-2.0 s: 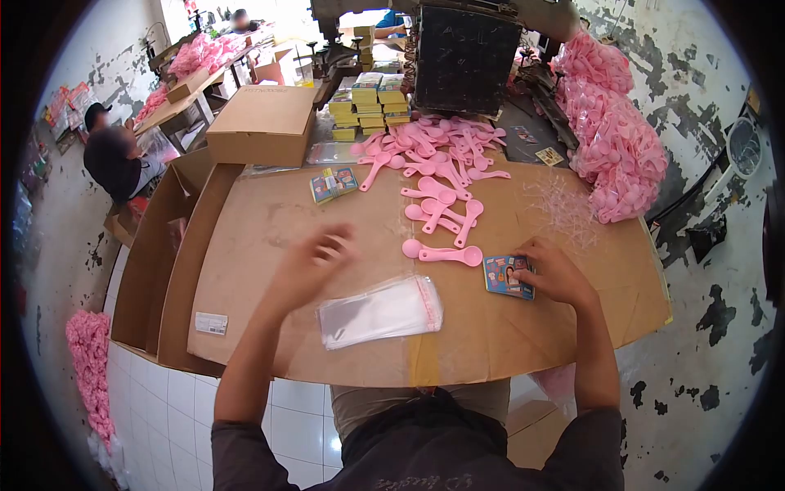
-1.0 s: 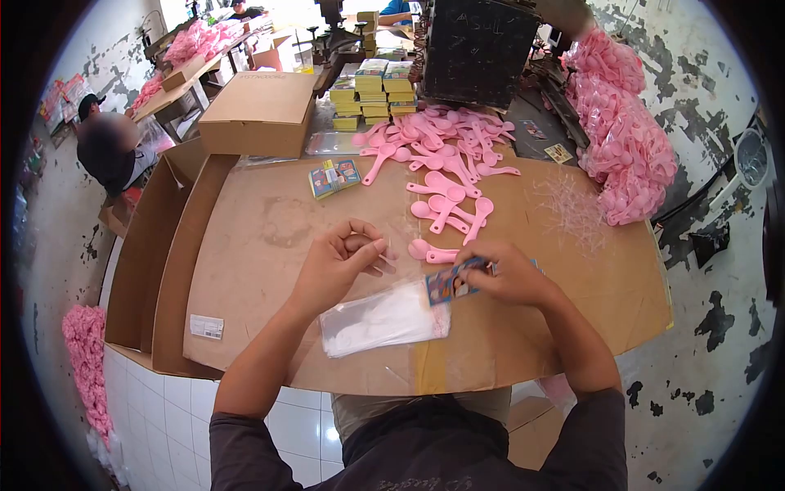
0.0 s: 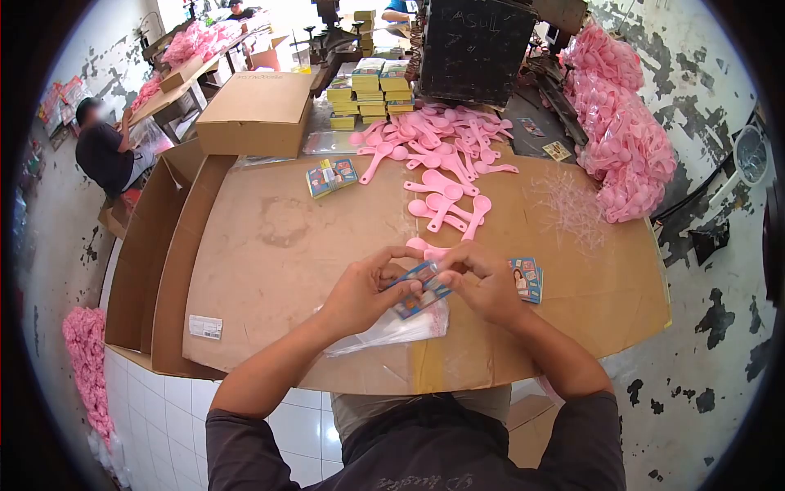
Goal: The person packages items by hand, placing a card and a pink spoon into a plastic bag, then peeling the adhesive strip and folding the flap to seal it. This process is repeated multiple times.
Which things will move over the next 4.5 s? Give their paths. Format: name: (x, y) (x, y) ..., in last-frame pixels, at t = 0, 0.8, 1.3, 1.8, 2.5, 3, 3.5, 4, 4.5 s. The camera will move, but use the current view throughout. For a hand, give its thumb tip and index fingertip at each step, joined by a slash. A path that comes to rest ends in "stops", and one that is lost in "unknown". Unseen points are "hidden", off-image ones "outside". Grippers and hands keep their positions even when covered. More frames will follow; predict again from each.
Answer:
blue picture card with yellow back: (418, 288) (409, 304) (413, 312) (419, 324) (427, 298) (417, 310) (413, 299) (409, 290) (427, 284)
clear plastic bag: (399, 307) (402, 309) (404, 316) (410, 322) (421, 300) (414, 307) (412, 297) (409, 286) (427, 285)
pink plastic spoon: hidden (469, 240) (439, 250) (414, 319) hidden hidden hidden hidden hidden
thin adhesive backing strip: hidden hidden hidden hidden hidden (415, 249) (490, 231) hidden hidden
left hand: (416, 288)/(421, 258) (418, 288)/(425, 261) (418, 284)/(427, 268) (416, 285)/(429, 253) (412, 276)/(423, 262) (408, 275)/(411, 245) (407, 271)/(412, 236) (393, 249)/(396, 225) (406, 260)/(412, 245)
right hand: (442, 278)/(441, 267) (469, 238)/(469, 208) (441, 248)/(453, 209) (442, 286)/(435, 273) (443, 258)/(441, 247) (424, 264)/(424, 243) (513, 222)/(512, 216) (535, 222)/(530, 195) (443, 273)/(432, 249)

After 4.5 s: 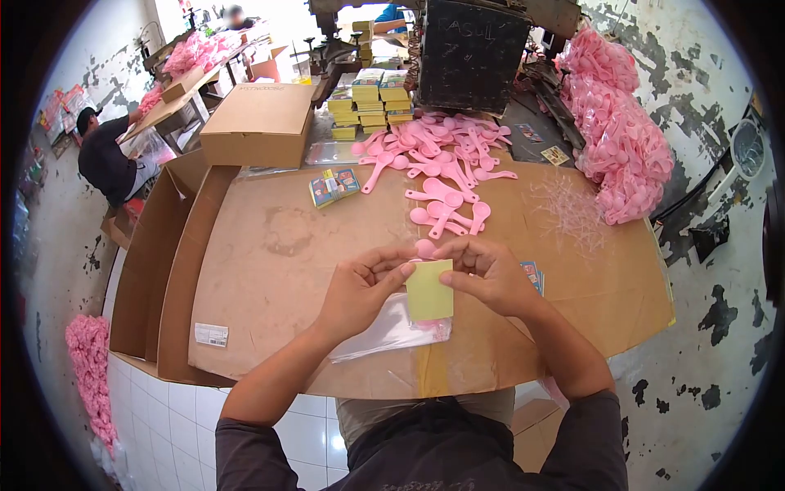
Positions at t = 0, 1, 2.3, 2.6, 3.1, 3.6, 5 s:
blue picture card with yellow back: (429, 290) (434, 296) (151, 224) hidden hidden hidden hidden
clear plastic bag: (429, 290) (434, 296) (152, 214) hidden hidden hidden hidden
blue picture card with yellow back: (530, 275) (530, 275) (530, 275) (529, 291) (480, 316) (433, 251) (407, 279)
clear plastic bag: hidden hidden (387, 323) (387, 323) (392, 321) (390, 302) (395, 302)
left hand: (408, 266)/(414, 251) (401, 271)/(414, 263) (175, 244)/(197, 213) (384, 300)/(385, 273) (403, 295)/(396, 286) (404, 283)/(407, 272) (406, 282)/(411, 266)
right hand: (445, 278)/(433, 255) (460, 270)/(449, 260) (516, 272)/(517, 246) (522, 276)/(520, 261) (467, 308)/(460, 300) (459, 255)/(455, 237) (458, 264)/(456, 247)

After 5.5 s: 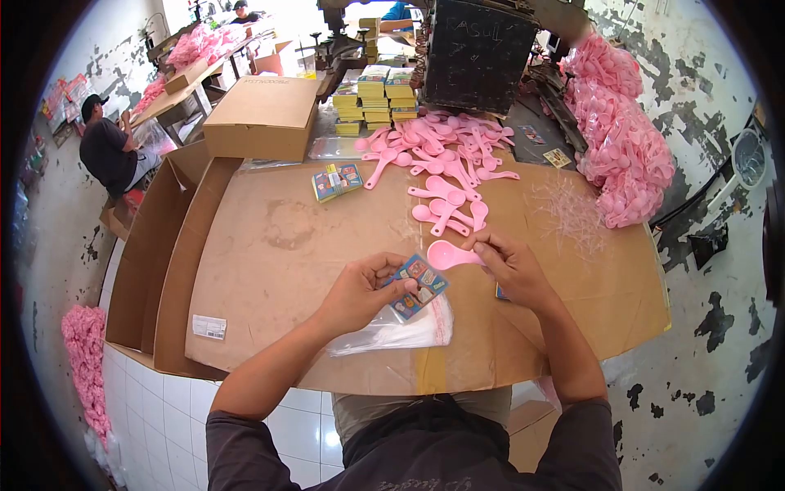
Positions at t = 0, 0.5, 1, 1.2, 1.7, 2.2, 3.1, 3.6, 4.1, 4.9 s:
blue picture card with yellow back: (413, 286) (410, 298) (420, 327) (423, 326) (435, 319) (448, 311) (424, 288) (429, 289) (442, 287) (445, 293)
clear plastic bag: (400, 303) (401, 307) (412, 327) (417, 326) (427, 291) (447, 306) (424, 285) (429, 285) (442, 287) (445, 293)
pink plastic spoon: (457, 255) (455, 268) (421, 322) (417, 326) hidden hidden hidden hidden hidden hidden
thin adhesive backing strip: hidden hidden hidden hidden hidden (459, 246) (563, 200) hidden hidden hidden
left hand: (413, 284)/(418, 269) (415, 288)/(421, 277) (430, 310)/(441, 296) (423, 309)/(440, 294) (437, 294)/(440, 250) (442, 271)/(448, 254) (420, 249)/(424, 224) (417, 251)/(416, 227) (424, 261)/(431, 251) (420, 270)/(433, 261)
right hand: (476, 251)/(467, 252) (478, 256)/(470, 256) (455, 280)/(408, 263) (447, 310)/(429, 297) (465, 260)/(462, 243) (469, 258)/(471, 243) (592, 218)/(587, 205) (460, 277)/(452, 252) (461, 265)/(452, 252) (474, 267)/(462, 262)

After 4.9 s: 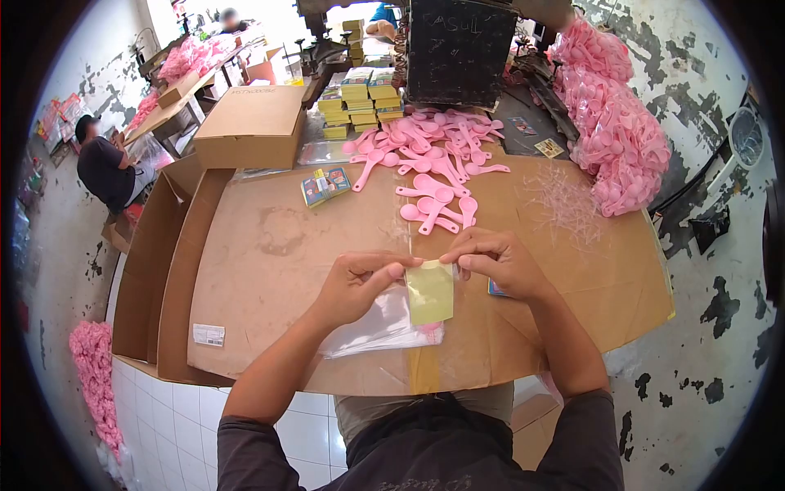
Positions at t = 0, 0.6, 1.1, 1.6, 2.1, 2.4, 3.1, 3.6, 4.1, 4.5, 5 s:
blue picture card with yellow back: (429, 292) (423, 278) (229, 221) hidden hidden hidden hidden hidden hidden hidden hidden
clear plastic bag: (429, 292) (423, 278) (240, 224) hidden hidden hidden hidden hidden hidden hidden hidden
blue picture card with yellow back: (497, 287) (497, 287) (497, 287) (511, 289) (443, 303) (410, 317) (435, 251) (412, 288) (369, 302) (365, 304) (374, 316)
clear plastic bag: hidden hidden (379, 319) (379, 319) (381, 315) (377, 316) (386, 301) (388, 320) (383, 311) (387, 308) (392, 317)
pink plastic spoon: (467, 212) (467, 212) (467, 212) (467, 212) (467, 212) (467, 212) (467, 212) (467, 212) (467, 212) (454, 243) (422, 254)
left hand: (404, 271)/(417, 260) (400, 264)/(408, 248) (222, 245)/(230, 231) (393, 299)/(392, 280) (393, 288)/(393, 282) (391, 284)/(396, 275) (395, 275)/(402, 276) (412, 293)/(417, 289) (401, 278)/(407, 271) (400, 275)/(407, 264) (405, 276)/(414, 266)
right hand: (459, 265)/(446, 261) (443, 282)/(432, 267) (503, 274)/(497, 248) (519, 279)/(518, 260) (469, 294)/(463, 283) (433, 311)/(425, 300) (456, 250)/(452, 231) (433, 283)/(427, 258) (453, 265)/(442, 254) (454, 243)/(449, 214) (427, 249)/(435, 209)

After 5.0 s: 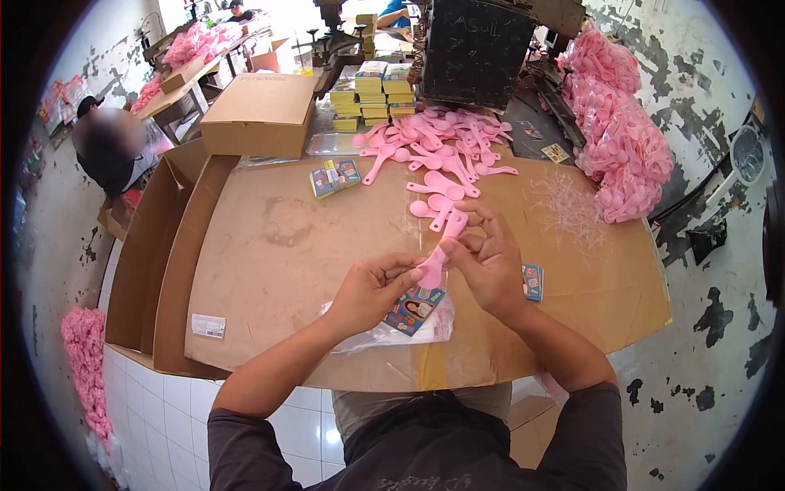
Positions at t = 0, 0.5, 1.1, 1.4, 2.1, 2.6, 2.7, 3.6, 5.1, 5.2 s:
blue picture card with yellow back: (413, 308) (424, 320) (453, 310) (445, 324) (425, 310) (437, 323) (434, 322) (430, 287) (444, 292) (445, 292)
clear plastic bag: (407, 312) (418, 316) (448, 306) (443, 319) (427, 302) (438, 315) (435, 315) (430, 285) (445, 292) (445, 292)
pink plastic spoon: (442, 249) (418, 316) hidden hidden hidden hidden hidden hidden hidden hidden
left hand: (420, 271)/(427, 262) (420, 275)/(432, 255) (449, 284)/(453, 258) (444, 282)/(447, 253) (433, 277)/(441, 245) (443, 288)/(450, 250) (442, 286)/(450, 249) (419, 255)/(417, 227) (426, 270)/(434, 263) (426, 270)/(435, 262)
right hand: (446, 245)/(455, 206) (451, 275)/(442, 272) (483, 261)/(478, 244) (465, 267)/(466, 249) (549, 239)/(547, 243) (461, 260)/(467, 253) (465, 258)/(473, 244) (442, 270)/(433, 245) (464, 267)/(457, 260) (464, 265)/(456, 257)

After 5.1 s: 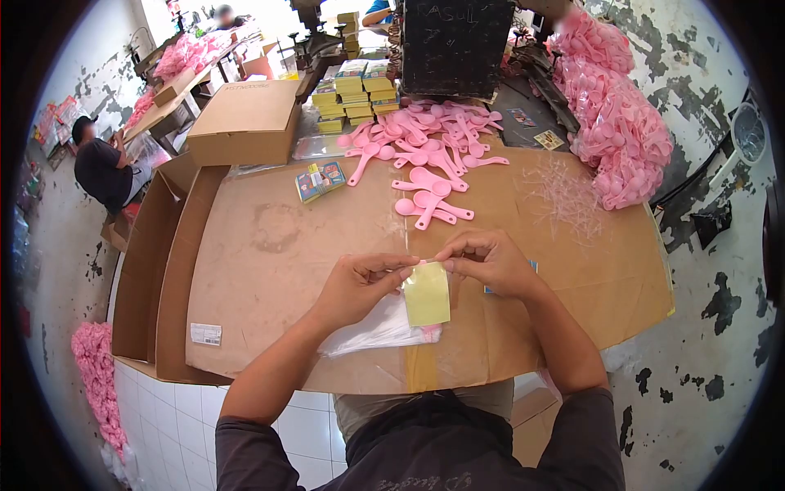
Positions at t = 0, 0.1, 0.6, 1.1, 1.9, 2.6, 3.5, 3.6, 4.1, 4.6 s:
blue picture card with yellow back: (427, 293) (428, 293) (420, 279) (194, 204) hidden hidden hidden hidden hidden hidden
clear plastic bag: (427, 293) (428, 293) (420, 278) (200, 201) hidden hidden hidden hidden hidden hidden
blue picture card with yellow back: (513, 290) (513, 290) (513, 290) (513, 290) (503, 272) (455, 243) (433, 237) (434, 231) (410, 264) (351, 297)
clear plastic bag: hidden hidden hidden (374, 314) (389, 274) (390, 266) (374, 278) (372, 283) (391, 293) (387, 299)
stack of clear plastic bags: (379, 327) (379, 327) (379, 327) (379, 327) (376, 279) (381, 271) (371, 287) stops
stack of blue picture cards: (510, 280) (510, 280) (510, 280) (510, 280) (503, 270) (465, 242) (453, 241) (452, 240) stops
left hand: (406, 272)/(417, 263) (407, 271)/(418, 262) (394, 258)/(402, 240) (189, 237)/(202, 216) (385, 303)/(387, 233) (383, 296)/(381, 228) (382, 248)/(387, 237) (387, 252)/(390, 237) (404, 280)/(406, 243) (399, 275)/(404, 251)
right hand: (447, 267)/(439, 260) (447, 265)/(439, 256) (441, 275)/(429, 264) (505, 253)/(502, 236) (500, 287)/(495, 245) (478, 265)/(470, 221) (458, 235)/(456, 220) (460, 229)/(458, 213) (442, 253)/(441, 240) (427, 225)/(415, 207)

